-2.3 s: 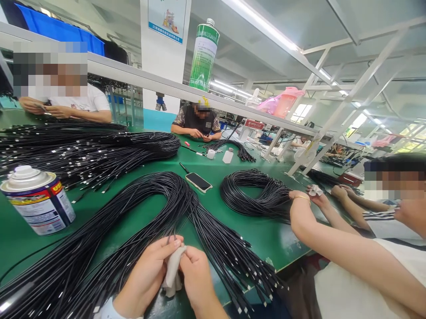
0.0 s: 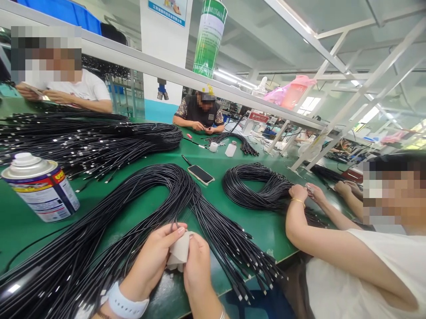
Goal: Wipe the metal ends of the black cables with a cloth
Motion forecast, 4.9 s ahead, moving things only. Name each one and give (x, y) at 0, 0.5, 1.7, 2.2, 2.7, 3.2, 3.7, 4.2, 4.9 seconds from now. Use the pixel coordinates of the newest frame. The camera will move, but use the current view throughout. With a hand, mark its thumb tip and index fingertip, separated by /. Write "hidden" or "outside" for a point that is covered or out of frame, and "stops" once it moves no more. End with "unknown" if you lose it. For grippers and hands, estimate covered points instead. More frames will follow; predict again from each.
light grey cloth: (179, 251) (174, 260) (196, 256) (169, 209) (182, 221) (205, 228) (202, 233) (176, 270) (182, 259)
black cable with metal ends: (174, 224) (175, 225) (175, 235) (166, 225) (174, 229) (175, 225) (182, 226) stops
left hand: (185, 227)/(186, 226) (187, 230)/(186, 228) (177, 224)/(184, 223) (167, 220)/(172, 227) (178, 225)/(179, 238) (177, 227)/(184, 226) (184, 230)/(190, 229) (188, 232)/(189, 233) (189, 233)/(190, 226)
right hand: (188, 233)/(181, 243) (180, 249)/(182, 261) (203, 241)/(204, 260) (173, 195)/(175, 203) (191, 203)/(189, 210) (215, 213)/(215, 218) (210, 224)/(209, 231) (183, 260)/(181, 277) (190, 241)/(186, 252)

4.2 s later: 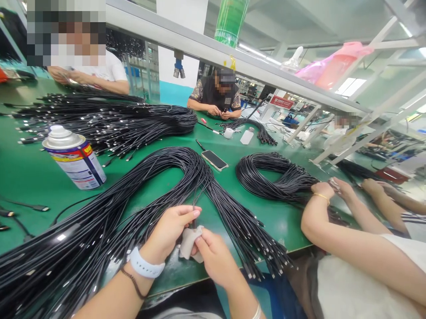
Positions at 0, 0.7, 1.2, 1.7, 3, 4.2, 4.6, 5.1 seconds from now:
light grey cloth: (190, 243) (195, 234) (196, 239) (194, 231) (190, 235) (191, 237) (195, 228) (195, 233)
right hand: (197, 235)/(194, 250) (204, 219)/(200, 229) (202, 222)/(203, 234) (203, 223)/(202, 238) (195, 223)/(200, 238) (199, 224)/(202, 238) (203, 217)/(205, 233) (203, 218)/(206, 236)

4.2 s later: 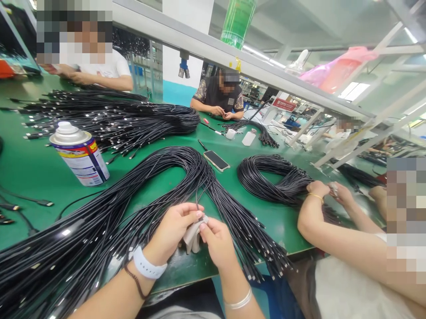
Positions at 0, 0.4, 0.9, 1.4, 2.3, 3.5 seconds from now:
light grey cloth: (193, 236) (197, 227) (197, 232) (196, 233) (198, 234) (200, 236)
right hand: (201, 223)/(204, 237) (205, 216)/(207, 232) (205, 218)/(208, 235) (205, 216)/(208, 235) (206, 229)/(206, 244) (208, 231)/(212, 248)

